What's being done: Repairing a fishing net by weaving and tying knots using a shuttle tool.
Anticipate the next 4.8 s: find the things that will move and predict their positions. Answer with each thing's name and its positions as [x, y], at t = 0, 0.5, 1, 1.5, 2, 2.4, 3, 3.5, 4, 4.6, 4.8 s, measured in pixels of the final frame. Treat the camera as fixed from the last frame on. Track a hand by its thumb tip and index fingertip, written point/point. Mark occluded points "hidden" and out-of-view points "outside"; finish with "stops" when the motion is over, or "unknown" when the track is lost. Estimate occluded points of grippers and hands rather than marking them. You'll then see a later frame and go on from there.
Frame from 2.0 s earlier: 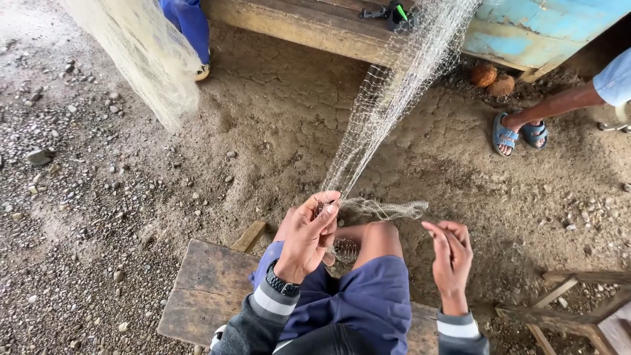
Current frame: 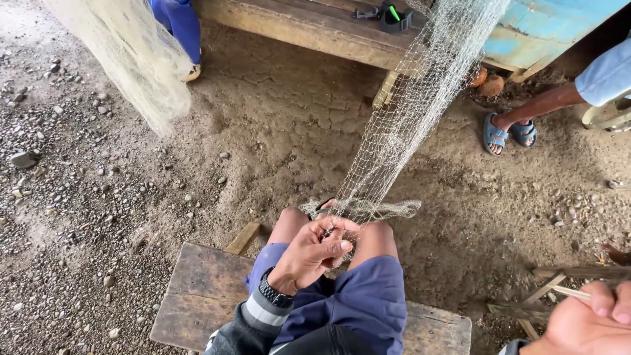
white mesh fishing net: [402, 126] [372, 114] [393, 122] [389, 121] [393, 122] [379, 121] [370, 123] [379, 122] [370, 120] [363, 119] [362, 119]
wooden netting shuttle: [572, 293] [495, 295] [385, 298] [362, 222] [412, 238] [432, 229] [461, 188] [504, 208] [460, 208] [416, 200] [427, 190]
left hand: [350, 245]/[357, 232] [330, 228]/[326, 224] [351, 219]/[354, 217] [337, 228]/[334, 238] [347, 236]/[349, 235] [337, 232]/[340, 231] [330, 230]/[334, 232] [339, 229]/[343, 228] [330, 221]/[332, 223] [326, 211]/[325, 215] [327, 209]/[325, 214]
right hand: outside [488, 262]/[472, 248] [402, 303]/[380, 268] [370, 223]/[370, 213] [454, 246]/[421, 238] [429, 234]/[424, 209] [459, 182]/[451, 177] [488, 200]/[484, 185] [453, 205]/[446, 199] [419, 193]/[409, 188] [431, 180]/[422, 177]

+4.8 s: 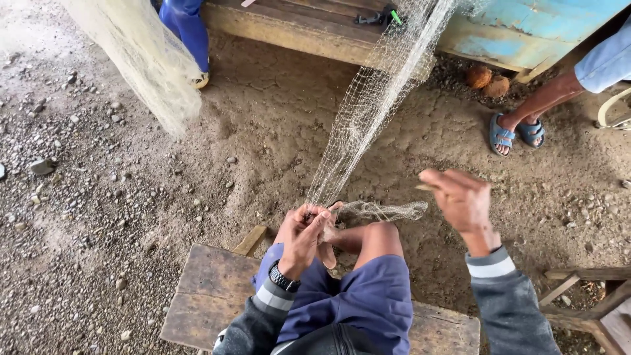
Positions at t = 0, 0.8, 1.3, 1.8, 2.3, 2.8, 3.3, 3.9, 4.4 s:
white mesh fishing net: [363, 118] [358, 114] [359, 107] [364, 104] [349, 112] [331, 117] [348, 117] [358, 116] [365, 117]
wooden netting shuttle: [429, 187] [426, 203] [420, 209] [420, 215] [367, 242] [292, 279] [323, 221] [313, 228] [422, 326]
left hand: [330, 207]/[328, 212] [316, 210]/[314, 213] [311, 206]/[310, 209] [311, 210]/[309, 210] [305, 221]/[307, 221] [293, 210]/[293, 219] [305, 213]/[303, 226] [316, 213]/[321, 215] [320, 229]/[323, 224]
right hand: [433, 178]/[424, 175] [425, 200]/[416, 195] [420, 206]/[410, 202] [418, 215]/[408, 209] [340, 336]/[337, 334] [304, 278]/[289, 269] [334, 224]/[333, 224] [310, 228]/[307, 223] [414, 303]/[405, 296]

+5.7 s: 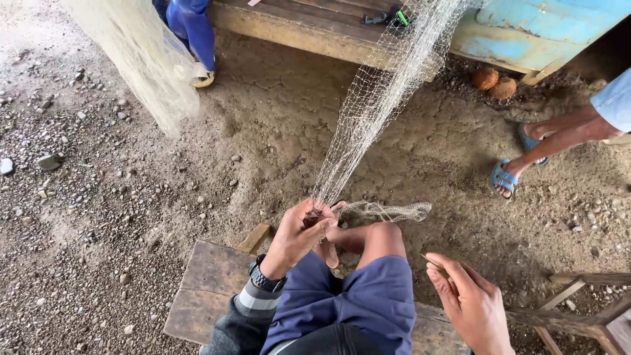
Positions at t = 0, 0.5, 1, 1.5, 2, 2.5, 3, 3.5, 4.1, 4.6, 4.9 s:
white mesh fishing net: [365, 118] [365, 116] [375, 121] [385, 119] [362, 111] [358, 110] [360, 113] [377, 116] [378, 114] [392, 119] [383, 120]
wooden netting shuttle: [433, 262] [432, 268] [446, 293] hidden hidden hidden [415, 220] [370, 205] [360, 204] [363, 219] [348, 218]
left hand: [338, 221]/[334, 220] [333, 217]/[333, 211] [334, 217]/[337, 218] [349, 221]/[350, 224] [324, 208]/[321, 210] [313, 205]/[313, 214] [309, 204]/[316, 215] [320, 215]/[325, 227] [323, 217]/[327, 230] [328, 218]/[337, 229] [321, 221]/[336, 226]
right hand: [433, 276]/[430, 257] [431, 280]/[428, 261] [434, 295]/[431, 276] [435, 293]/[433, 286] [434, 268]/[434, 261] [445, 258]/[430, 247] [422, 223]/[413, 216] [376, 209]/[374, 203] [368, 207]/[366, 203] [378, 231]/[380, 206] [357, 222]/[353, 210]

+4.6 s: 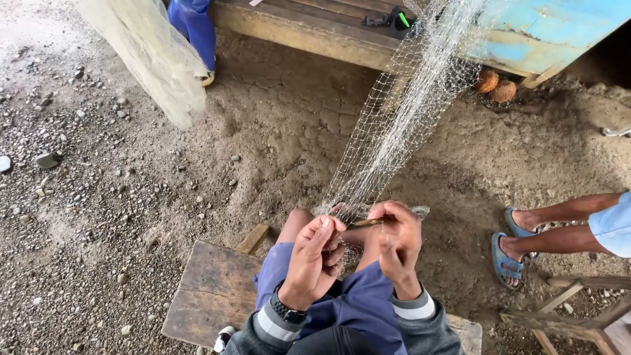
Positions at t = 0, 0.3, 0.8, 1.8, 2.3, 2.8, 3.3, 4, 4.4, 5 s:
white mesh fishing net: [396, 123] [388, 124] [393, 126] [395, 122] [386, 119] [392, 119] [382, 116] [360, 113] [361, 111] [345, 109]
wooden netting shuttle: [367, 223] [352, 222] [547, 272] [400, 286] [320, 293] [356, 226] [427, 229] [413, 217] [404, 222] [392, 229]
left hand: [331, 221]/[341, 232] [325, 224]/[340, 229] [320, 220]/[334, 231] [347, 217]/[347, 221] [348, 215]/[347, 225] [342, 211]/[345, 234] [343, 207]/[352, 208] [318, 197]/[326, 198] [316, 196]/[324, 198] [299, 196]/[309, 199]
right hand: [382, 235]/[384, 210] [361, 225]/[357, 213] [629, 281]/[612, 275] [444, 264]/[428, 260] [337, 289]/[318, 279] [366, 230]/[363, 230] [417, 237]/[399, 228] [432, 219]/[421, 207] [343, 234]/[338, 233] [386, 239]/[387, 218]

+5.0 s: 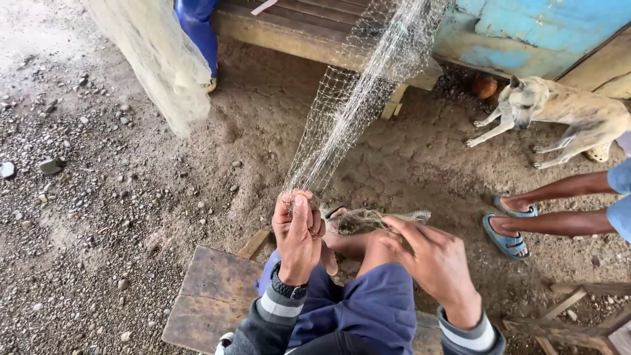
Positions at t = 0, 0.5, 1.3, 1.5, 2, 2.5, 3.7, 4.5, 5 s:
white mesh fishing net: [343, 113] [370, 119] [371, 129] [371, 130] [373, 131] [375, 127] [378, 130] [385, 130] [396, 125]
wooden netting shuttle: [390, 231] [447, 244] [359, 307] [355, 310] [351, 313] [351, 313] hidden [308, 352] [390, 218]
left hand: [298, 199]/[308, 202] [326, 207]/[335, 206] [321, 222]/[327, 230] [322, 225]/[326, 230] [324, 225]/[330, 229] [327, 228]/[331, 233] [337, 228]/[337, 214] [351, 236]/[350, 231] [345, 229]/[342, 236]
right hand: [385, 241]/[386, 220] [438, 238]/[437, 228] [360, 307]/[349, 292] [353, 311]/[345, 293] [348, 313]/[340, 296] [350, 313]/[340, 296] [384, 312]/[376, 294] [327, 341]/[302, 316] [402, 220]/[403, 209]

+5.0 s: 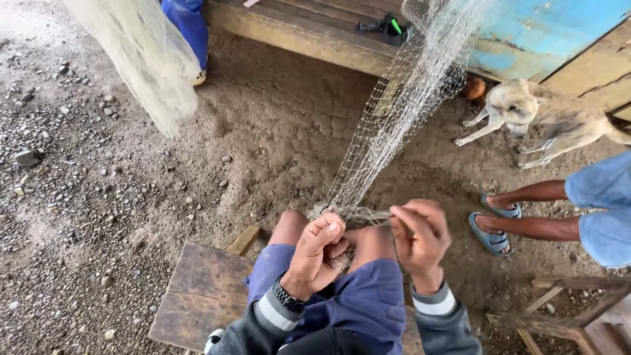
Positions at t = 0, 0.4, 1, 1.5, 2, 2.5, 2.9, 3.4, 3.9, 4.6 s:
white mesh fishing net: [392, 123] [396, 125] [396, 125] [397, 125] [386, 124] [382, 124] [386, 125] [385, 130] [384, 131] [374, 125]
wooden netting shuttle: [385, 216] [364, 223] [364, 222] [353, 218] [484, 319] [519, 331] [539, 334] [382, 327] [378, 329] [405, 221]
left hand: [339, 226]/[336, 233] [342, 229]/[341, 230] [341, 230]/[338, 231] [345, 224]/[349, 223] [349, 224]/[354, 220] [334, 215]/[347, 217] [343, 221]/[348, 220] [340, 231]/[344, 230] [338, 232]/[341, 231] [323, 207]/[332, 212]
right hand: [396, 218]/[397, 207] [370, 231]/[376, 215] [370, 224]/[380, 211] [353, 243]/[353, 234] [512, 304]/[521, 314] [510, 324]/[508, 319] [517, 322]/[495, 323] [378, 322]/[365, 305] [373, 325]/[361, 306] [426, 229]/[401, 210]

